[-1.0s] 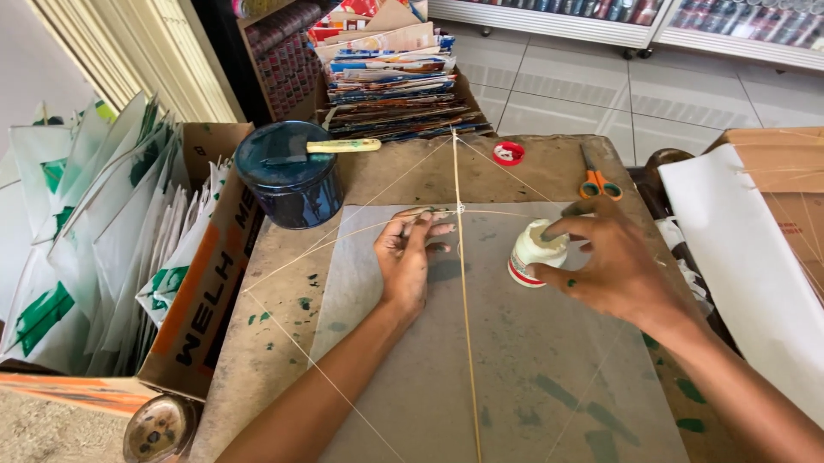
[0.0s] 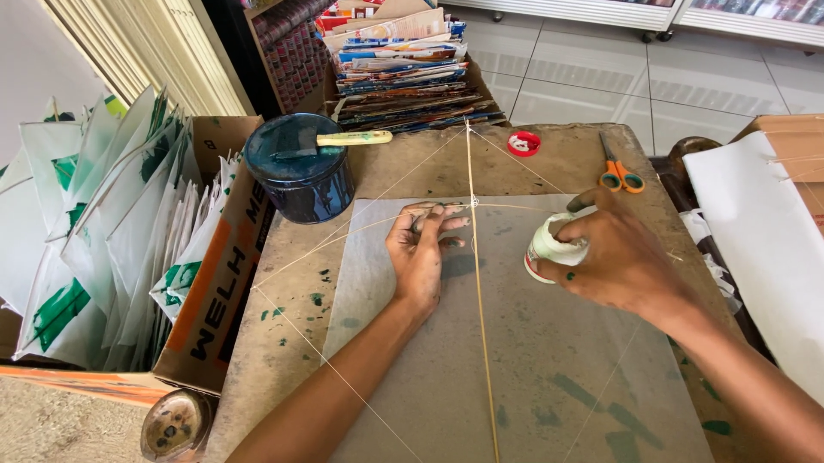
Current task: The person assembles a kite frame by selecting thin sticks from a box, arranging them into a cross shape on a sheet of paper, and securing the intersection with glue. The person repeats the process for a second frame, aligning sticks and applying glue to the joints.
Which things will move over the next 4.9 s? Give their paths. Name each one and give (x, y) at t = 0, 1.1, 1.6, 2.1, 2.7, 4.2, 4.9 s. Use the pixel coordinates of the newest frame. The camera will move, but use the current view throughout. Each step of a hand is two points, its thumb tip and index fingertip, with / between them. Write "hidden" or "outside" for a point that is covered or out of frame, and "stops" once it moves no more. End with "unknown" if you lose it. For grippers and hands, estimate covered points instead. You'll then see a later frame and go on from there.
right hand: (539, 271)/(547, 249) (492, 248)/(474, 210) (495, 247)/(469, 202) (499, 264)/(470, 225) (494, 260)/(467, 218) (494, 256)/(471, 214) (504, 268)/(474, 232)

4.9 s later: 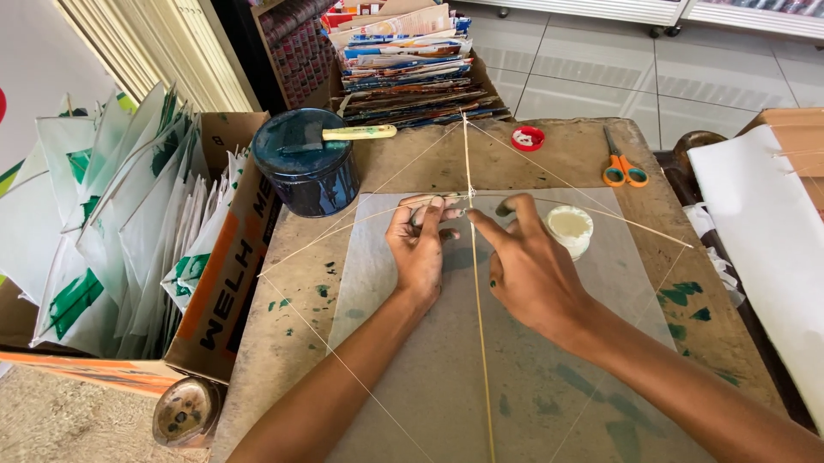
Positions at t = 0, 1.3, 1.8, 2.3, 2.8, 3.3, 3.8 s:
right hand: (506, 259)/(477, 223) (509, 277)/(479, 248) (510, 283)/(479, 255) (518, 275)/(501, 258) (541, 259)/(559, 236) (538, 252)/(552, 234) (532, 256)/(571, 266)

